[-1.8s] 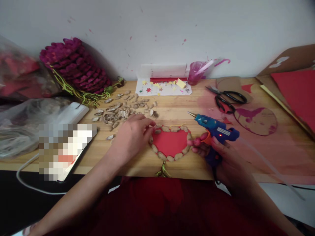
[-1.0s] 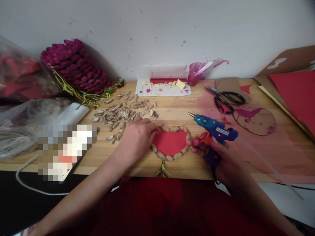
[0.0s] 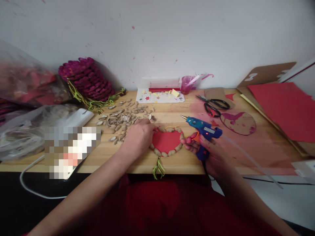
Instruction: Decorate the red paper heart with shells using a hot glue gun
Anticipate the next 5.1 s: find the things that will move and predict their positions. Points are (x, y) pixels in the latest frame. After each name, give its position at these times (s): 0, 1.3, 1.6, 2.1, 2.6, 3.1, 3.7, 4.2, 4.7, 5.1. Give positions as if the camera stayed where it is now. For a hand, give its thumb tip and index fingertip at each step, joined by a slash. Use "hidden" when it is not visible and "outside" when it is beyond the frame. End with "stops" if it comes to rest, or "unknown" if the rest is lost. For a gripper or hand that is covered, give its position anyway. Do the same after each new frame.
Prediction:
blue hot glue gun: (204, 128) (202, 160) (202, 160) (200, 158) (199, 156) (198, 156) (196, 158) (197, 163) stops
left hand: (153, 130)/(154, 133) (156, 148)/(156, 143) (155, 148)/(155, 145) (154, 149)/(155, 144) (154, 148)/(155, 142) stops
right hand: (199, 135)/(195, 138) (194, 175)/(192, 194) (195, 177)/(193, 195) (192, 173)/(185, 181) (192, 171)/(186, 181) (191, 169)/(186, 179) (190, 172)/(191, 189) (192, 176)/(191, 190) (191, 177)/(192, 193) (190, 177)/(193, 192)

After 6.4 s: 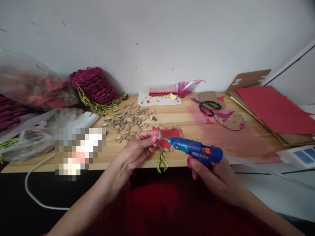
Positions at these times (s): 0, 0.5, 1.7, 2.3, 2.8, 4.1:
blue hot glue gun: (196, 150) (199, 142) (193, 121) stops
small beige shell: (158, 135) (156, 132) (157, 128) (157, 128) (157, 128) hidden
left hand: (160, 139)/(157, 136) (156, 135)/(154, 133) (154, 129)/(157, 129) (155, 127)/(158, 129) (155, 127)/(158, 129) (154, 127)/(157, 131)
right hand: (192, 160)/(197, 175) (192, 150)/(191, 160) (187, 125)/(183, 130) stops

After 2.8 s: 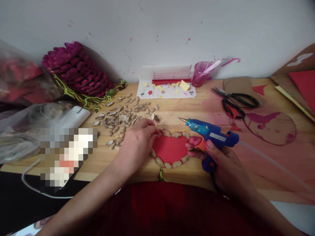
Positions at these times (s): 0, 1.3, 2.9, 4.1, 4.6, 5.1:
blue hot glue gun: (213, 134) (209, 133) (221, 134) hidden (215, 130) (224, 133)
left hand: (155, 133)/(159, 135) (154, 133)/(158, 137) (103, 130)/(110, 130) (114, 128)/(118, 127) (122, 127)/(125, 131) (163, 138)/(164, 140)
right hand: (203, 139)/(196, 142) (202, 139)/(195, 141) (208, 139)/(204, 137) unknown

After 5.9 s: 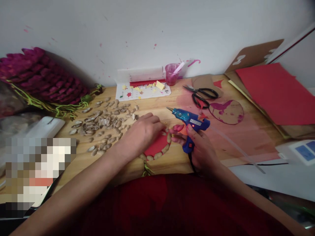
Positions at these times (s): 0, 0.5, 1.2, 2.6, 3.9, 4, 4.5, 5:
blue hot glue gun: (191, 119) (191, 119) (191, 120) (189, 122) (190, 167) (191, 167) (190, 165) (189, 163)
small beige shell: (164, 133) (163, 133) hidden hidden (137, 154) (137, 155) (138, 155) (138, 152)
left hand: (162, 129)/(164, 129) (158, 129)/(159, 131) (163, 132)/(164, 134) (161, 133)/(161, 136) (134, 161)/(136, 151) (134, 162)/(136, 152) (135, 161)/(137, 151) (136, 159)/(137, 150)
right hand: (186, 124)/(181, 127) (186, 124)/(181, 128) (186, 124)/(180, 127) (183, 125)/(179, 127) (182, 187)/(185, 202) (182, 187)/(184, 201) (181, 186)/(176, 188) (180, 182)/(178, 190)

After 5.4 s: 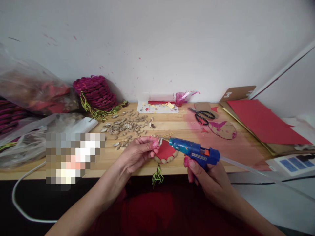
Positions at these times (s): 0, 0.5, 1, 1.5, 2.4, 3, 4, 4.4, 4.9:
blue hot glue gun: (194, 151) (193, 150) (194, 154) (193, 155) (195, 156) (195, 155) (199, 135) stops
small beige shell: (160, 142) (161, 142) (159, 138) (160, 138) (161, 138) (161, 138) (174, 139) stops
left hand: (160, 144)/(158, 141) (161, 144)/(159, 142) (158, 141)/(155, 140) (159, 140)/(157, 139) (160, 141)/(157, 141) (161, 141)/(158, 141) (169, 139)/(172, 140) stops
right hand: (190, 161)/(190, 177) (189, 160)/(188, 175) (190, 164)/(190, 175) (190, 164)/(192, 178) (190, 165)/(193, 176) (191, 164)/(194, 176) (197, 137)/(193, 144) (195, 138)/(190, 144) (195, 138)/(191, 144)

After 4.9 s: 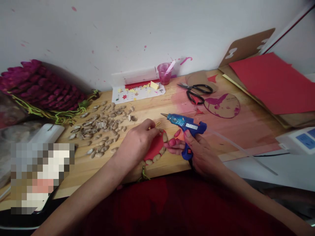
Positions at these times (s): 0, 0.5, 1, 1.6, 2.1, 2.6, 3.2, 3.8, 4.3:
small beige shell: (160, 133) (161, 133) (158, 134) (159, 134) (159, 134) (159, 134) hidden hidden (153, 137)
left hand: (154, 134)/(159, 134) (154, 135)/(160, 134) (150, 132)/(155, 132) (156, 132)/(159, 133) (156, 132)/(160, 134) (155, 132)/(160, 134) (153, 144)/(161, 135) (157, 145)/(160, 137) (130, 150)/(136, 132)

